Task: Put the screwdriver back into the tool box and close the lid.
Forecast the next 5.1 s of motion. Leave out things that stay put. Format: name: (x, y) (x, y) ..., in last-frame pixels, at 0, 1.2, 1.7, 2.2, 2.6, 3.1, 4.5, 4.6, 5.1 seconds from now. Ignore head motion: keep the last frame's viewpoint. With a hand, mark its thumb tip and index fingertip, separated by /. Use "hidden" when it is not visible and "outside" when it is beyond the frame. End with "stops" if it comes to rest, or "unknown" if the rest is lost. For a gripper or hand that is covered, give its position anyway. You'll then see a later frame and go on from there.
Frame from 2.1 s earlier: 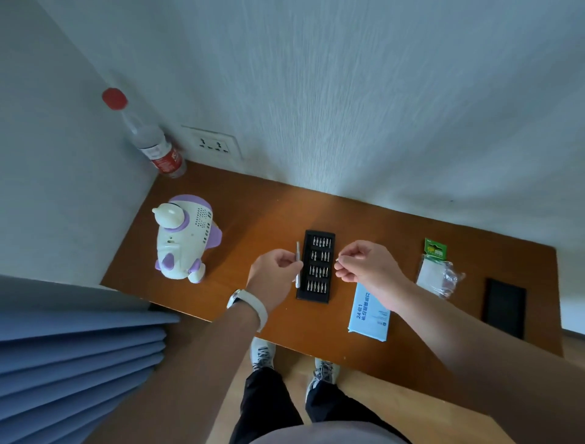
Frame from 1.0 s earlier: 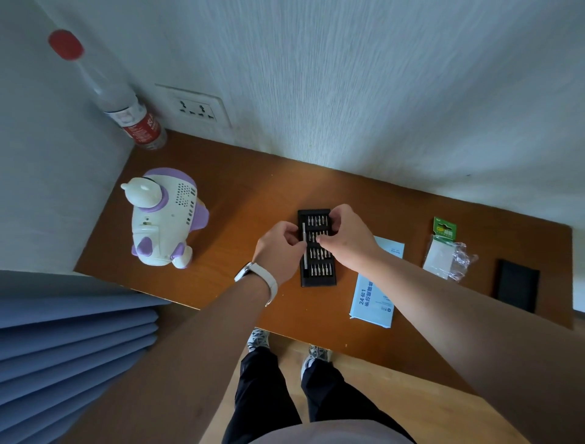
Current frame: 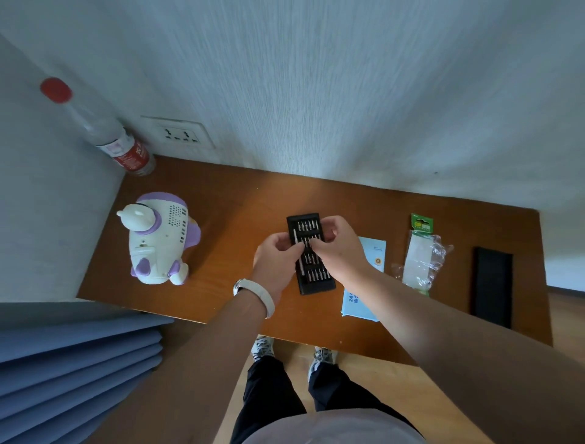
silver screwdriver handle: (299, 252) (428, 257) (426, 252) (422, 246) (407, 235) (327, 218) (233, 225) (235, 226) (240, 258)
black screwdriver bit tray: (311, 254) (445, 266) (443, 261) (438, 254) (424, 244) (344, 215) (227, 201) (226, 203) (232, 235)
black tool box sleeve: (492, 287) (496, 285) (492, 280) (506, 281) (511, 268) (427, 259) (319, 247) (324, 246) (348, 255)
left hand: (298, 240)/(296, 234) (440, 253)/(439, 238) (440, 249)/(437, 232) (437, 241)/(432, 223) (423, 230)/(418, 212) (338, 206)/(327, 189) (234, 210)/(222, 180) (233, 211)/(222, 179) (218, 222)/(218, 199)
right hand: (310, 239)/(316, 226) (498, 299)/(516, 292) (471, 291)/(507, 290) (493, 298)/(499, 269) (489, 296)/(505, 246) (431, 260)/(416, 238) (316, 284)/(314, 220) (322, 282)/(318, 219) (364, 278)/(386, 198)

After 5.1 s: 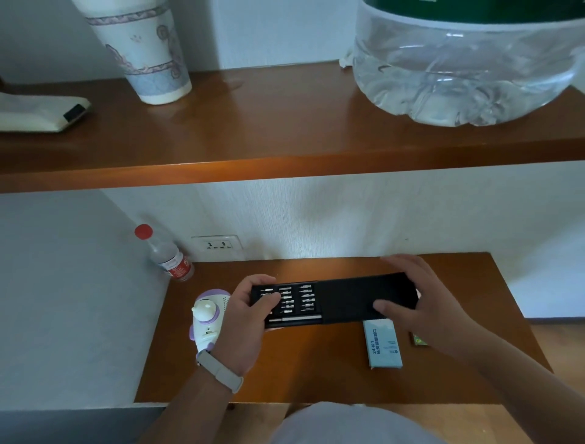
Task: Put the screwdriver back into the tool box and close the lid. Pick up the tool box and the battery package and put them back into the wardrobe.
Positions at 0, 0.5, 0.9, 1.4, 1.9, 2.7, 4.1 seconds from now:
black tool box sleeve: (366, 298) (368, 306) (352, 299) (325, 312) (335, 285) (359, 308) (308, 336)
green and white battery package: (419, 339) (419, 339) (419, 339) (419, 339) (419, 339) (419, 339) (381, 315)
left hand: (276, 297)/(277, 281) (287, 304)/(284, 292) (294, 293)/(285, 283) (316, 304)/(302, 288) (319, 281)/(304, 264) (363, 305)/(357, 296) (310, 331)/(306, 321)
right hand: (379, 308)/(377, 262) (377, 297)/(381, 286) (364, 289)/(369, 276) (338, 301)/(348, 283) (356, 290)/(360, 286) (403, 330)/(404, 336) (373, 344)/(391, 339)

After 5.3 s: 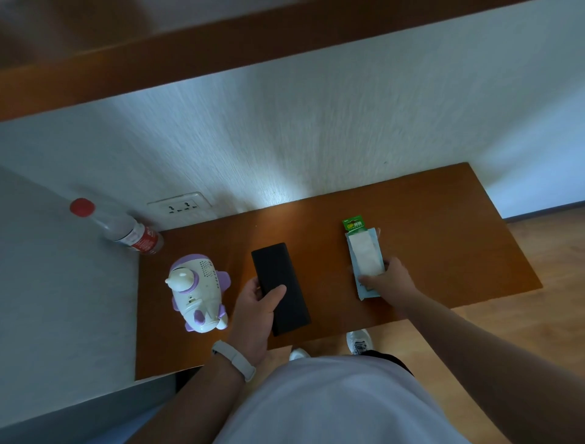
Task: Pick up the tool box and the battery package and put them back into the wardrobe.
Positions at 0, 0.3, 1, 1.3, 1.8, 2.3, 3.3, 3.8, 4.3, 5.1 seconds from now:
black tool box sleeve: (281, 288) (285, 290) (298, 282) (332, 283) (475, 311) outside outside outside hidden hidden
green and white battery package: (364, 253) (367, 254) (386, 254) (423, 274) outside outside outside hidden hidden hidden
light blue cardboard box: (365, 266) (370, 267) (390, 277) (423, 309) outside outside outside hidden hidden hidden
left hand: (282, 284)/(276, 273) (287, 286)/(280, 274) (300, 279)/(295, 265) (335, 279)/(332, 264) (488, 309)/(474, 286) outside outside outside unknown
right hand: (356, 279)/(381, 263) (365, 276)/(376, 264) (384, 281)/(391, 260) (418, 308)/(419, 282) outside/(576, 332) outside outside outside unknown

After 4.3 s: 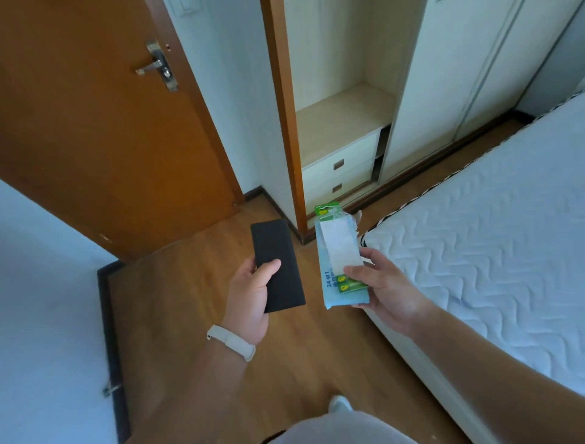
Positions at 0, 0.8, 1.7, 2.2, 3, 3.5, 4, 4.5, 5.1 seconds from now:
black tool box sleeve: (278, 265) (265, 151) (302, 96) (325, 81) (326, 83) (342, 85) (336, 97) (320, 125) (315, 134)
green and white battery package: (340, 246) (313, 144) (337, 90) (358, 72) (356, 67) (368, 69) (354, 76) (336, 109) (326, 120)
light blue cardboard box: (339, 263) (310, 155) (332, 99) (355, 80) (352, 74) (366, 75) (355, 81) (337, 113) (328, 124)
left hand: (279, 262)/(279, 250) (265, 146)/(267, 142) (303, 91)/(302, 91) (325, 77)/(326, 77) (325, 82)/(326, 78) (343, 82)/(340, 81) (336, 95)/(333, 95) (319, 123)/(317, 124) (314, 133)/(312, 132)
right hand: (342, 271)/(343, 253) (306, 155)/(317, 155) (331, 96)/(339, 99) (354, 79)/(359, 79) (353, 73)/(355, 74) (369, 73)/(369, 74) (357, 79)/(356, 82) (339, 114)/(338, 112) (330, 125)/(329, 122)

